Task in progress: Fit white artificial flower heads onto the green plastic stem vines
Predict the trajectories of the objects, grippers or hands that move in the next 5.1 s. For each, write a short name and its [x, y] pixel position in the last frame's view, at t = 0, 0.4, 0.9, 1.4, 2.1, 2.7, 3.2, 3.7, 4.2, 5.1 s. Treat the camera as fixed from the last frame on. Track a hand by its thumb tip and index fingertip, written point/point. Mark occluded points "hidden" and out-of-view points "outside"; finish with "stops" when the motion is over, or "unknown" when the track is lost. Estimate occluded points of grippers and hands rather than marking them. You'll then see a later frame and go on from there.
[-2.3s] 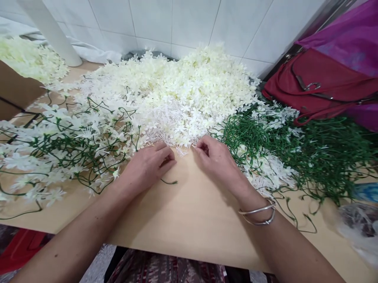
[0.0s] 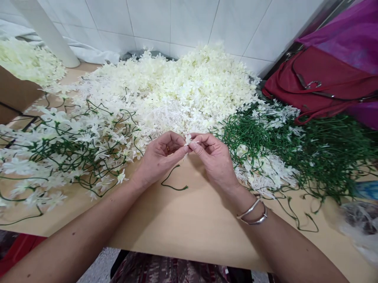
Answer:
white artificial flower head: [188, 141] [189, 141] [190, 142] [190, 142] [189, 142] [191, 147] [191, 145] [191, 145] [189, 145] [193, 145]
right hand: [190, 142]/[192, 146] [192, 144]/[194, 146] [194, 144]/[193, 149] [195, 143]/[194, 148] [191, 145]/[193, 145] [191, 149]/[192, 151] [198, 146]/[194, 153] [195, 146]/[195, 150] [192, 143]/[192, 144] [197, 144]/[197, 150]

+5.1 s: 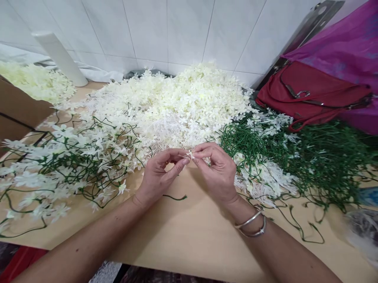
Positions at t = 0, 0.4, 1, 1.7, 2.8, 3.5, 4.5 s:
green plastic stem: [168, 196] [168, 196] [168, 196] [174, 180] [171, 181] [173, 180] [176, 179]
white artificial flower head: [190, 155] [186, 157] [198, 148] [192, 156] [182, 162] [188, 159] [186, 160]
left hand: [187, 161]/[188, 155] [184, 156]/[184, 156] [182, 160]/[182, 157] [186, 162]/[181, 162] [186, 161]/[182, 163] stops
right hand: [194, 154]/[193, 160] [194, 156]/[185, 161] [201, 146]/[201, 149] [191, 158]/[193, 155] [180, 161]/[185, 161] [189, 161]/[191, 159] [186, 160]/[189, 163]

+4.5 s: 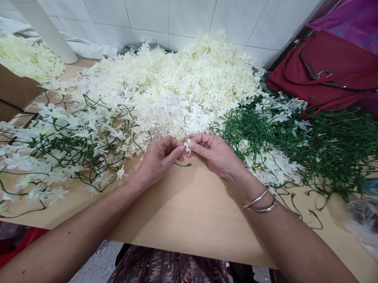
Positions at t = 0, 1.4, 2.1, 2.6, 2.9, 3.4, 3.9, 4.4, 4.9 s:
green plastic stem: [177, 164] [177, 166] [177, 166] [182, 187] stops
white artificial flower head: [188, 145] [189, 143] [189, 149] [194, 163] stops
left hand: [186, 148]/[183, 152] [188, 145]/[184, 150] [189, 149]/[186, 155] [187, 166]/[187, 168] [178, 147]/[180, 146] [174, 137]/[173, 137] [179, 137]/[175, 138] [180, 138]/[177, 141] [182, 138]/[178, 136]
right hand: [187, 145]/[191, 148] [193, 137]/[190, 141] [187, 147]/[190, 148] [204, 129]/[209, 131] [202, 136]/[196, 127] [206, 134]/[203, 138] [198, 146]/[196, 149] [209, 130]/[207, 133] [199, 134]/[202, 129]

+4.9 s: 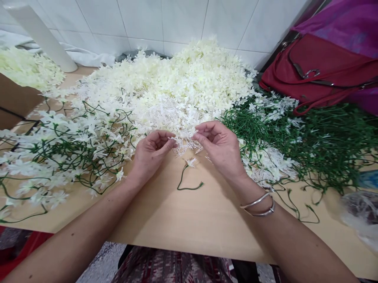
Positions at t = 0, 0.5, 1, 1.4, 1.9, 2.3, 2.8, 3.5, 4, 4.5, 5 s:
green plastic stem: [180, 189] [180, 189] [180, 189] [180, 189] [180, 189] [180, 189] [180, 189] [180, 189] [180, 189] [194, 178] [199, 168]
white artificial flower head: [191, 163] [191, 163] [191, 163] [191, 163] [191, 163] [191, 163] [191, 163] [191, 163] [191, 163] [209, 160] [214, 167]
white artificial flower head: [177, 141] [181, 143] [183, 144] [182, 144] [181, 141] [179, 141] [182, 143] [185, 139] [197, 132] [201, 131] [201, 131]
left hand: [178, 139]/[174, 137] [182, 140]/[175, 144] [187, 141]/[180, 142] [184, 139]/[181, 143] [180, 138]/[178, 142] [179, 136]/[175, 141] [185, 141]/[181, 144] [184, 141]/[182, 142] [184, 151]/[184, 149] [204, 186]/[201, 186] [203, 190]/[203, 193]
right hand: [195, 135]/[197, 129] [186, 142]/[191, 139] [190, 139]/[192, 139] [189, 140]/[190, 144] [188, 140]/[186, 142] [188, 141]/[186, 143] [188, 142]/[186, 147] [186, 140]/[187, 144] [193, 135]/[197, 131] [196, 131]/[201, 128] [202, 131]/[203, 129]

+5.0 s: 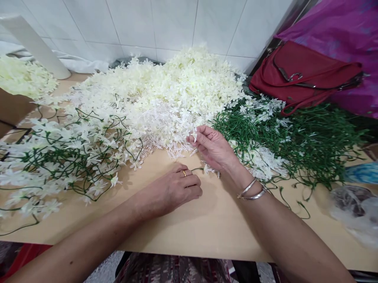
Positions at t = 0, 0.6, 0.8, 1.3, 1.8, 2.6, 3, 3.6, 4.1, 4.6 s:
green plastic stem: [194, 170] [171, 170] [167, 169] [168, 170] [169, 171] [168, 167] [171, 168] [170, 169] [166, 166] hidden
white artificial flower head: [208, 169] [182, 187] [192, 176] [193, 173] [192, 173] [192, 165] [189, 169] [189, 172] [185, 168] hidden
white artificial flower head: [194, 134] [188, 143] [185, 149] [181, 148] [177, 150] [177, 145] [179, 149] [178, 150] [173, 143] hidden
left hand: [198, 192]/[198, 195] [183, 153]/[181, 152] [184, 151]/[179, 151] [184, 152]/[179, 153] [180, 153]/[176, 154] [178, 146]/[174, 148] [179, 150]/[177, 150] [179, 150]/[178, 153] [173, 143]/[171, 146] [114, 137]/[86, 105]
right hand: [194, 135]/[196, 132] [187, 143]/[188, 142] [186, 147]/[184, 148] [181, 147]/[183, 149] [175, 148]/[180, 151] [183, 139]/[180, 136] [177, 148]/[179, 146] [177, 150]/[181, 151] [176, 144]/[177, 139] [167, 161]/[165, 131]

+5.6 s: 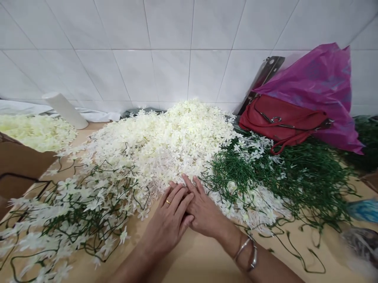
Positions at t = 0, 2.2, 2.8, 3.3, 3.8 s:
left hand: [189, 212]/[193, 194] [234, 258]/[246, 238] [199, 191]/[195, 166] [192, 184]/[191, 168] [191, 184]/[191, 169]
right hand: [181, 211]/[165, 193] [178, 234]/[161, 225] [203, 184]/[196, 172] [223, 168]/[215, 160] [237, 157]/[253, 140]

